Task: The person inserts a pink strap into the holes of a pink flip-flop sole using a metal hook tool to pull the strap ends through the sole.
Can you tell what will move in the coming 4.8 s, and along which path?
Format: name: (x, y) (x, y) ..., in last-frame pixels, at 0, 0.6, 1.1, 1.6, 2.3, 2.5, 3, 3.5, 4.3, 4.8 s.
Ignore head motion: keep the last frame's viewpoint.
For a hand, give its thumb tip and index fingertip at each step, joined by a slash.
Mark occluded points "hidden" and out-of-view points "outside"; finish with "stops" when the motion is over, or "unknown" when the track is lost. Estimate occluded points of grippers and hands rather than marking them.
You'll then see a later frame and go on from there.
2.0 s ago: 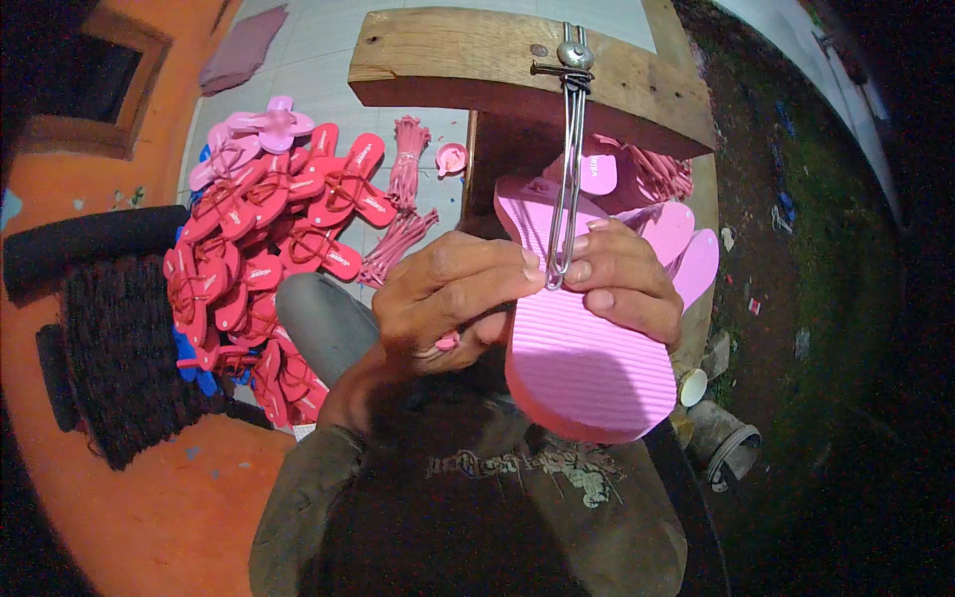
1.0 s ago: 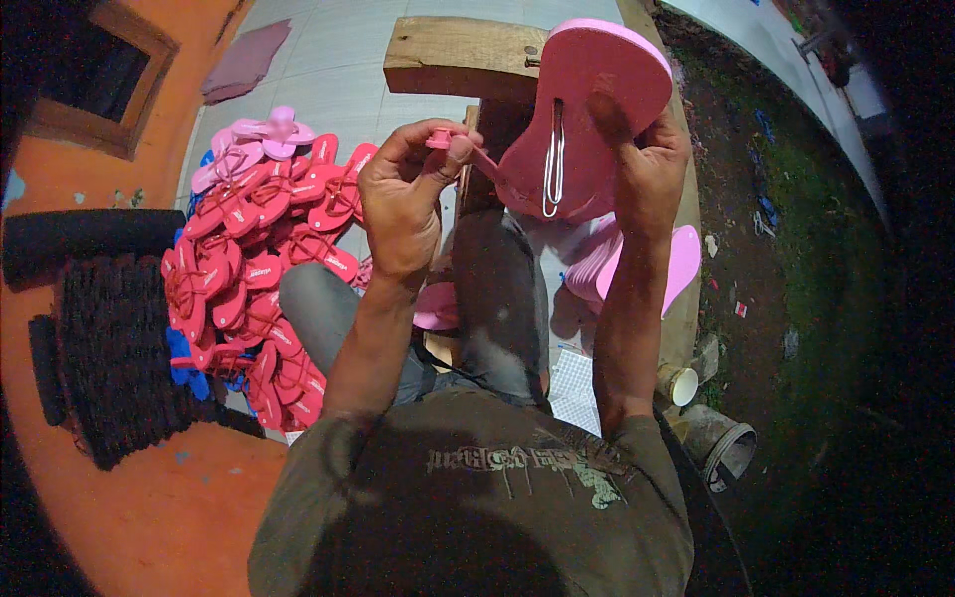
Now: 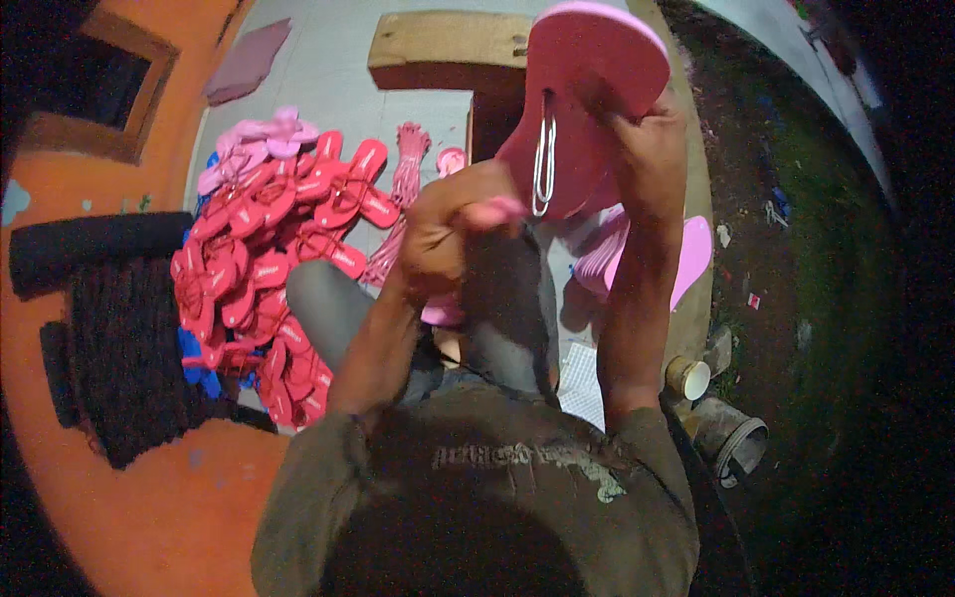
pink flip-flop with strap: (582, 112) (565, 178) (513, 246) (512, 338) (491, 284) (445, 272) (303, 296) (419, 319) (488, 327) (283, 160)
pink flip-flop with strap: (442, 309) (442, 309) (442, 309) (442, 309) (442, 309) (442, 309) (419, 309) (491, 347) (468, 319) (280, 142)
left hand: (498, 201)/(505, 215) (478, 155)/(484, 154) (522, 198)/(516, 176) (498, 306)/(491, 258) (413, 297)/(421, 281) (365, 303)/(364, 289) (240, 326)/(237, 316) (366, 268)/(360, 257) (446, 280)/(445, 266) (252, 186)/(258, 181)
right hand: (589, 87)/(582, 64) (584, 145)/(580, 117) (567, 188)/(581, 159) (537, 330)/(563, 283) (581, 276)/(556, 249) (514, 247)/(514, 236) (422, 279)/(431, 261) (533, 291)/(547, 272) (579, 248)/(592, 233) (615, 248)/(652, 244)

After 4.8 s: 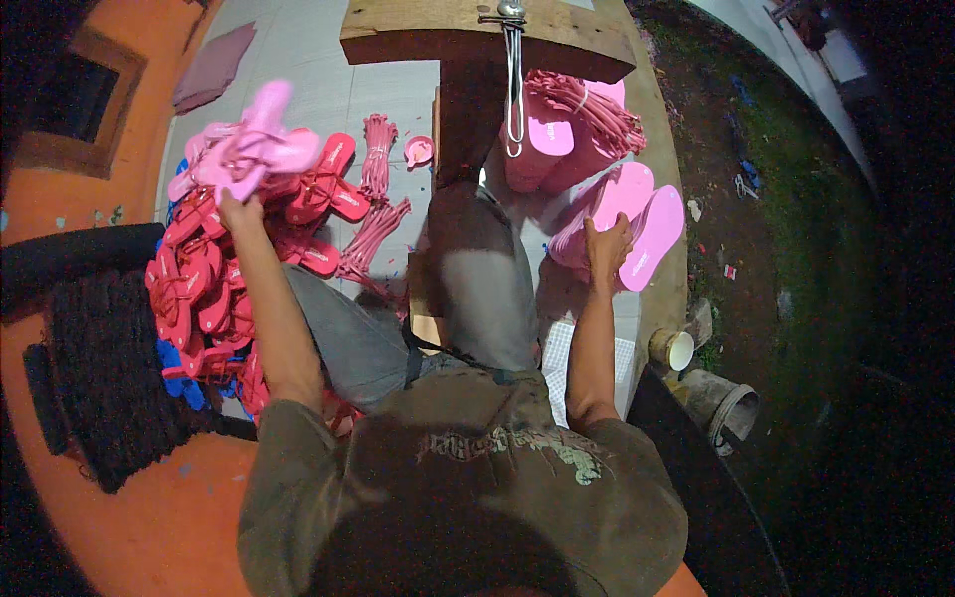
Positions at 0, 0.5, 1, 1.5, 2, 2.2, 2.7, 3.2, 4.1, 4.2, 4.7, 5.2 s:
pink flip-flop with strap: (254, 137) (267, 158) stops
pink flip-flop sole: (619, 209) (496, 253) (508, 228) (511, 178) (500, 66) (476, 28) stops
pink flip-flop sole: (652, 237) (652, 237) (652, 237) (652, 237) (652, 237) (657, 223) (644, 242) (496, 243) (511, 72) (507, 85) stops
left hand: (227, 184)/(232, 178) (481, 228)/(480, 216) (485, 253)/(487, 219) (482, 208)/(485, 173) (441, 54)/(366, 36) (399, 191)/(359, 181) (535, 257)/(522, 249) (494, 247)/(485, 216) (488, 71)/(398, 40) (407, 88)/(322, 94) (395, 227)/(389, 216) (381, 243)/(383, 231)
right hand: (590, 223)/(626, 218) (493, 320)/(536, 275) (533, 252)/(534, 220) (541, 205)/(545, 174) (581, 82)/(657, 78) (637, 210)/(679, 212) (613, 259)/(655, 255) (517, 244)/(536, 200) (551, 86)/(626, 61) (563, 102)/(645, 83) (528, 257)/(531, 257) (411, 227)/(422, 207)

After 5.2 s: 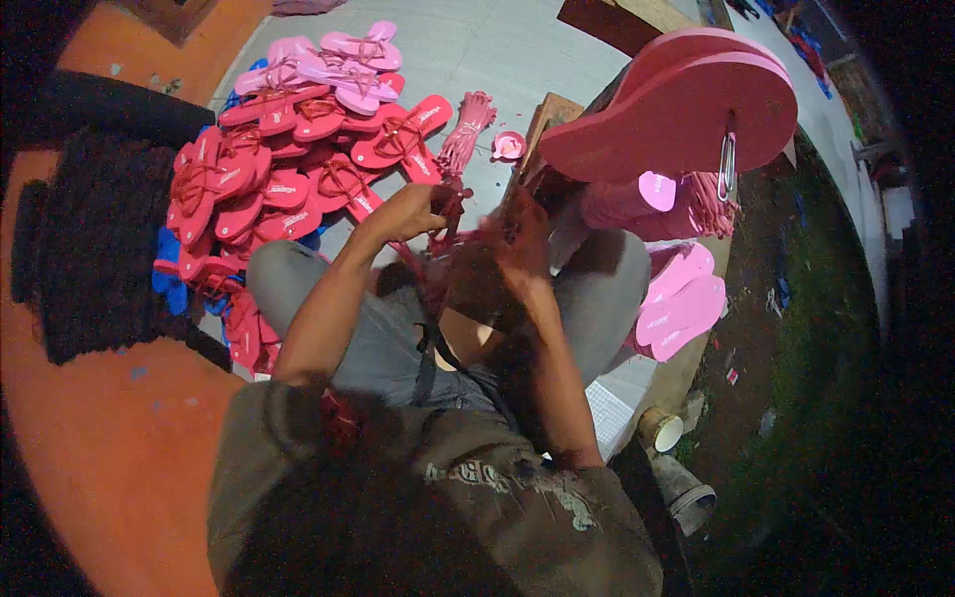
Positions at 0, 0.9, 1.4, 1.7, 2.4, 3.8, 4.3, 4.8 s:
pink Y-shaped strap: (455, 239) (417, 240) (399, 254) (437, 258) (470, 272) (513, 306) (536, 263) (530, 293)
pink Y-shaped strap: (448, 239) (409, 236) (387, 251) (427, 257) (461, 275) (505, 303) (525, 270) (515, 299)
loose bunch of pink straps: (440, 224) (372, 189) (391, 159) (401, 159) (418, 168) (405, 191) (425, 217) (425, 217)
left hand: (450, 221)/(455, 209) (328, 122)/(341, 128) (341, 75)/(348, 93) (349, 78)/(355, 95) (366, 95)/(369, 110) (426, 101)/(417, 112) (515, 260)/(523, 241) (526, 296)/(524, 279)
right hand: (496, 217)/(513, 201) (425, 244)/(428, 238) (411, 297)/(413, 291) (459, 308)/(465, 293) (502, 315)/(501, 315) (538, 327)/(546, 335) (542, 248)/(544, 254) (543, 288)/(537, 294)

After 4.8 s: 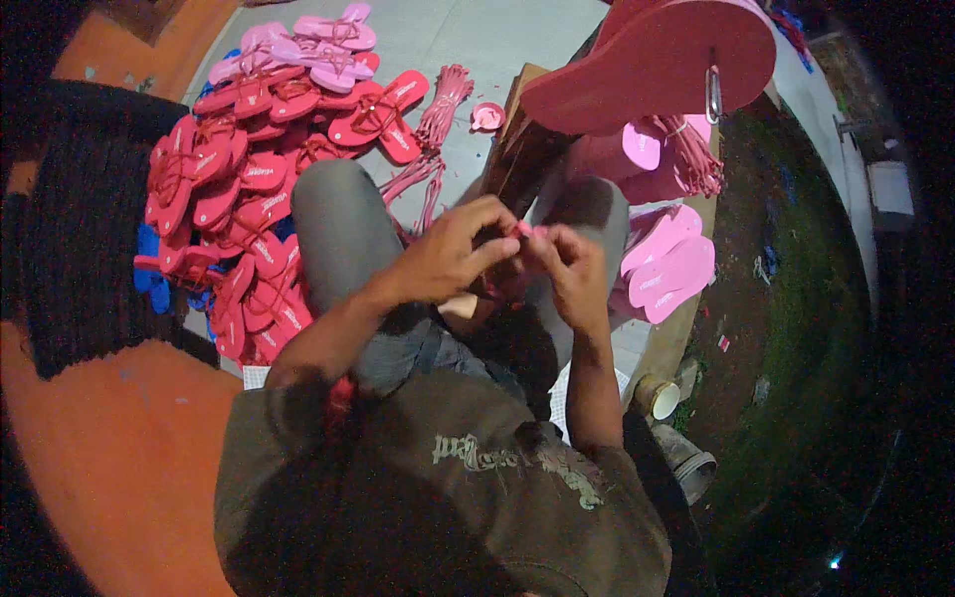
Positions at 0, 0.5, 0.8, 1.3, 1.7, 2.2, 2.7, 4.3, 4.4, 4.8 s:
pink Y-shaped strap: (522, 246) (588, 384) (636, 409) (629, 294) (588, 280) (609, 214) (627, 226) (605, 214) (606, 217) (618, 210)
pink Y-shaped strap: (507, 254) (471, 357) (449, 358) (462, 222) hidden hidden hidden hidden hidden hidden
left hand: (519, 247)/(515, 232) (406, 372)/(411, 381) (325, 376)/(353, 383) (463, 188)/(469, 191) (503, 233)/(504, 240) (596, 233)/(579, 233) (626, 199)/(614, 231) (616, 185)/(600, 212) (617, 198)/(597, 222) (588, 243)/(574, 231)
right hand: (535, 240)/(528, 249) (670, 390)/(660, 397) (718, 433)/(717, 425) (679, 255)/(657, 248) (658, 209)/(636, 217) (630, 220)/(618, 212) (679, 208)/(647, 189) (649, 187)/(628, 182) (647, 189)/(626, 185) (667, 184)/(654, 165)

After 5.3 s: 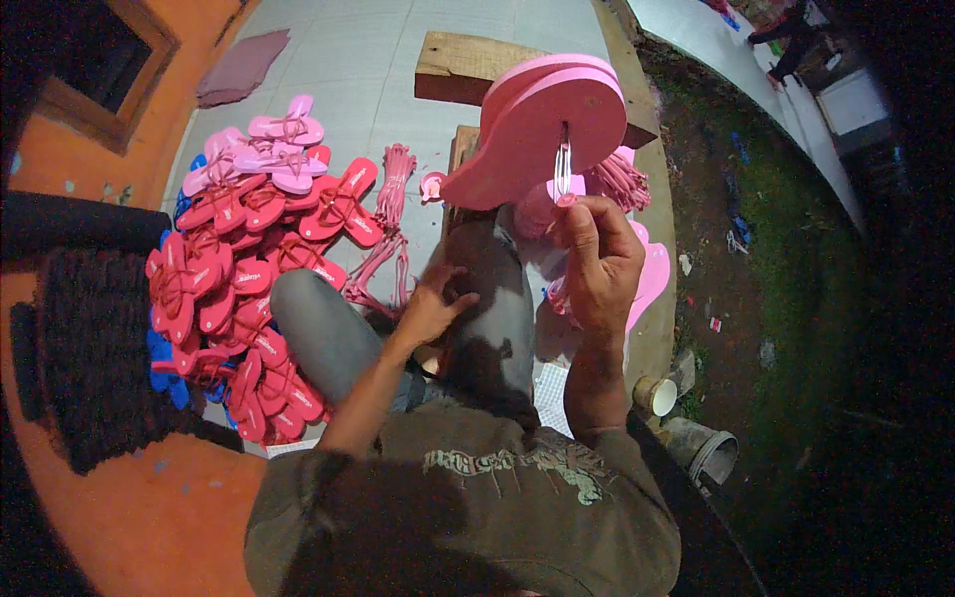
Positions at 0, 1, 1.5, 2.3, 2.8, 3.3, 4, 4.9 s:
pink flip-flop sole: (540, 142) (540, 142) (544, 139) (497, 313) (545, 245) (468, 254) (530, 249) (526, 124)
pink Y-shaped strap: (564, 224) (601, 217) (601, 217) (474, 391) (522, 304) (459, 311) hidden (471, 260)
left hand: (475, 296)/(457, 268) (460, 302)/(444, 276) (491, 143)/(484, 134) (481, 253)/(454, 227) (511, 327)/(512, 331) (458, 251)/(458, 221) (523, 262)/(537, 223) (465, 203)/(452, 202)
right hand: (573, 212)/(558, 208) (622, 153)/(631, 134) (595, 148)/(598, 118) (515, 255)/(526, 221) (585, 250)/(597, 236) (513, 269)/(522, 231) (567, 252)/(570, 217) (478, 235)/(478, 226)

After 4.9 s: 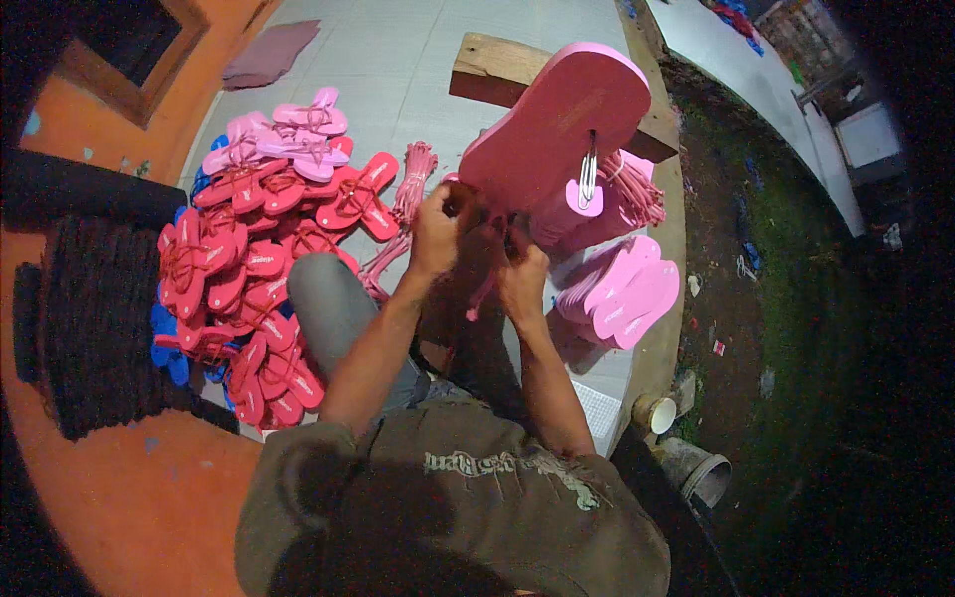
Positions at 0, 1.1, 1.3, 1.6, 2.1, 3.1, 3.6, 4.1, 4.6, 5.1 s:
pink Y-shaped strap: (489, 261) (529, 241) (539, 239) (570, 230) (583, 214) (576, 213) (576, 211) (579, 210) stops
left hand: (489, 204)/(476, 202) (473, 113)/(477, 104) (552, 101)/(543, 70) (586, 94)/(555, 79) (624, 121)/(587, 97) (605, 115)/(575, 91) (611, 111)/(572, 87) (605, 113)/(571, 90) (595, 110)/(570, 92) (602, 105)/(565, 85)
right hand: (497, 238)/(498, 229) (611, 233)/(594, 220) (572, 203)/(568, 194) (591, 205)/(572, 197) (594, 225)/(561, 206) (581, 220)/(547, 213) (581, 214)/(547, 213) (588, 216)/(551, 211) (591, 213)/(553, 217) (582, 213)/(548, 210)

